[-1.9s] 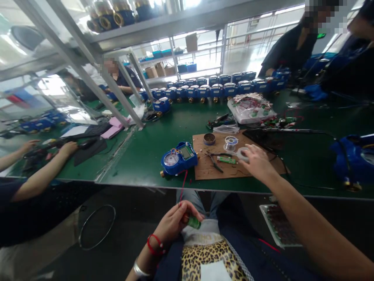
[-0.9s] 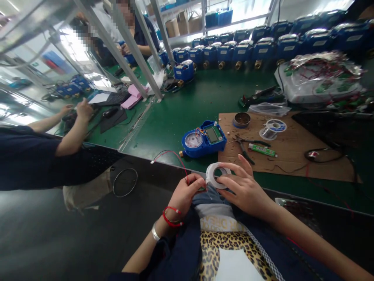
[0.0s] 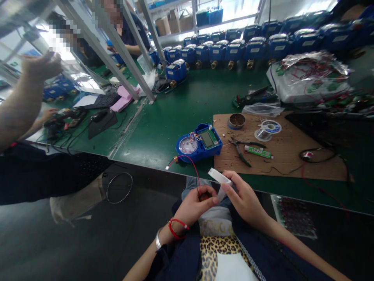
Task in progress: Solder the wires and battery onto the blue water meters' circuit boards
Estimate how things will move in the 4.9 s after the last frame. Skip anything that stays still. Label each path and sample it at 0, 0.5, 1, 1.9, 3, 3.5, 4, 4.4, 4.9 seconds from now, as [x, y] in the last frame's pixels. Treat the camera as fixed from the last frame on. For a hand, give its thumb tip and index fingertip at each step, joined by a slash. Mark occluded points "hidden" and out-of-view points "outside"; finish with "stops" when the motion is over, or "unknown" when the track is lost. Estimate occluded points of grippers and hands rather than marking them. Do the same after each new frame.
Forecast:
green battery with red and black leads: [204, 197] [199, 179] [198, 179] [199, 180] [208, 193] [191, 191] [189, 184] [190, 183] [206, 179]
white tape roll: [220, 177] [223, 184] [225, 184] [220, 182] [222, 184] [239, 156] [234, 155] [232, 154] [231, 150]
left hand: [221, 201]/[215, 200] [192, 175]/[195, 173] [195, 176]/[197, 173] [196, 179]/[197, 175] [215, 205]/[210, 188] [192, 199]/[189, 183] [199, 194]/[194, 177] [199, 196]/[196, 174] [212, 188]/[205, 156]
right hand: [224, 184]/[221, 180] [225, 191]/[225, 188] [227, 192]/[226, 186] [218, 194]/[220, 188] [222, 194]/[223, 194] [240, 162]/[237, 158] [241, 166]/[234, 155] [235, 166]/[231, 156] [211, 185]/[207, 178]

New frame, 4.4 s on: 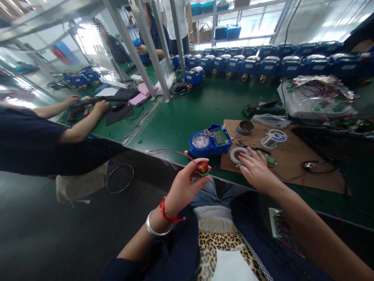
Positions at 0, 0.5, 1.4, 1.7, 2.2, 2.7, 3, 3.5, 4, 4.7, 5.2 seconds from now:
green battery with red and black leads: [203, 169] [218, 167] [219, 120] [216, 124] [214, 126] [212, 126] [213, 123] hidden hidden [214, 124] [214, 124]
left hand: [210, 180]/[209, 162] [223, 175]/[220, 147] [208, 154]/[198, 129] [208, 153]/[198, 129] [208, 153]/[198, 129] [209, 161]/[196, 135] [206, 155]/[197, 130] [206, 153]/[197, 129] stops
right hand: [241, 165]/[237, 157] [223, 171]/[220, 166] [223, 116]/[222, 116] [217, 124]/[217, 123] [213, 123]/[216, 126] [212, 126]/[214, 128] [213, 123]/[215, 126] [211, 124]/[209, 127] [209, 125]/[210, 127] [228, 123]/[222, 125] [234, 139]/[228, 135]

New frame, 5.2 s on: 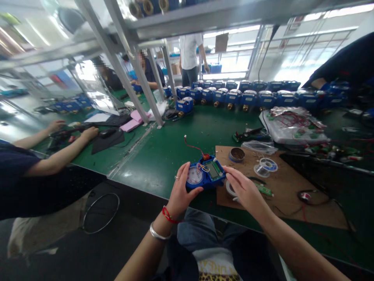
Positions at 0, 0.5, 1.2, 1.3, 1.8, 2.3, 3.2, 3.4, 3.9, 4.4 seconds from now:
open blue water meter with LCD board: [205, 174] [205, 176] [204, 176] [204, 176] [204, 176] [204, 176] [215, 169] [215, 171] [211, 171] [211, 172]
left hand: [201, 189]/[190, 165] [201, 189]/[189, 166] [183, 154]/[183, 152] [184, 148]/[185, 147] [189, 139]/[188, 135] [186, 138]/[183, 137] [229, 180]/[216, 160] [225, 182]/[214, 158] [219, 176]/[207, 154] [211, 169]/[197, 152]
right hand: [229, 176]/[222, 170] [227, 179]/[220, 169] [238, 189]/[232, 175] [244, 194]/[238, 180] [265, 207]/[257, 198] [265, 209]/[256, 200] [225, 151]/[218, 150] [200, 145]/[200, 151] [201, 140]/[201, 143] [236, 160]/[228, 161]

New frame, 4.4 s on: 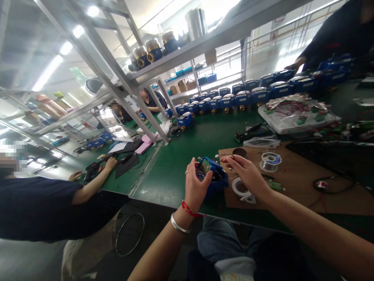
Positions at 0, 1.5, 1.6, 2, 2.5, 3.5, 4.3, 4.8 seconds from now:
white tape roll: [241, 187] [241, 187] [241, 187] [241, 187] [241, 187] [236, 185] [228, 189] [228, 189]
green and black wire stripper: [250, 133] [250, 133] [250, 133] [250, 133] [250, 133] [250, 133] [250, 133] [257, 126]
left hand: [209, 171]/[195, 159] [221, 177]/[208, 161] [222, 178]/[211, 163] [214, 181]/[217, 171] [222, 194]/[231, 191] [215, 193]/[216, 190] [213, 191]/[215, 190] [208, 190]/[212, 190]
right hand: [227, 159]/[223, 161] [218, 201]/[209, 197] [218, 201]/[210, 198] [221, 188]/[220, 187] [230, 191]/[228, 187] [242, 195]/[240, 181] [260, 156]/[251, 151] unknown

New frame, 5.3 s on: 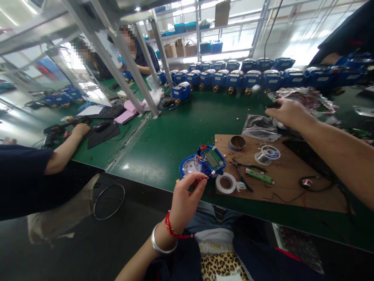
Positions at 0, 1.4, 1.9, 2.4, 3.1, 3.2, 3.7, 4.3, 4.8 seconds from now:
green and black wire stripper: [276, 107] [241, 187] [255, 195] [249, 199] [248, 199] [248, 199] [273, 188] [295, 176] [289, 180]
left hand: [205, 181]/[207, 181] [225, 190]/[230, 192] [220, 189]/[223, 189] [218, 191]/[224, 191] [217, 189]/[222, 189] [218, 189]/[222, 188] [212, 182]/[212, 183] [206, 180]/[207, 182] [203, 179]/[204, 178]
right hand: [268, 108]/[276, 110] [229, 195]/[233, 207] [248, 218]/[241, 223] [245, 222]/[244, 234] [240, 223]/[242, 235] [238, 221]/[242, 234] [257, 200]/[251, 199] [290, 187]/[307, 183] [286, 189]/[300, 182]

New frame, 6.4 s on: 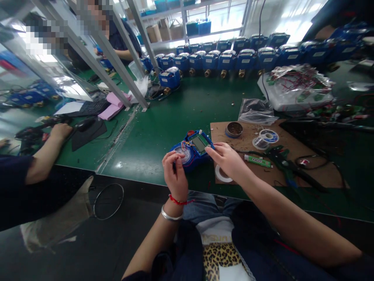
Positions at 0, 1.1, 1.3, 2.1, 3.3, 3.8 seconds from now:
black soldering iron: [335, 126] [335, 126] [335, 126] [335, 126] [357, 130] hidden
left hand: [179, 160]/[182, 158] [211, 167]/[215, 164] [215, 162]/[217, 159] [213, 161]/[214, 159] stops
right hand: [207, 148]/[205, 152] [222, 154]/[217, 155] [223, 156]/[217, 156] [241, 157]/[234, 148] [373, 130]/[364, 129] unknown

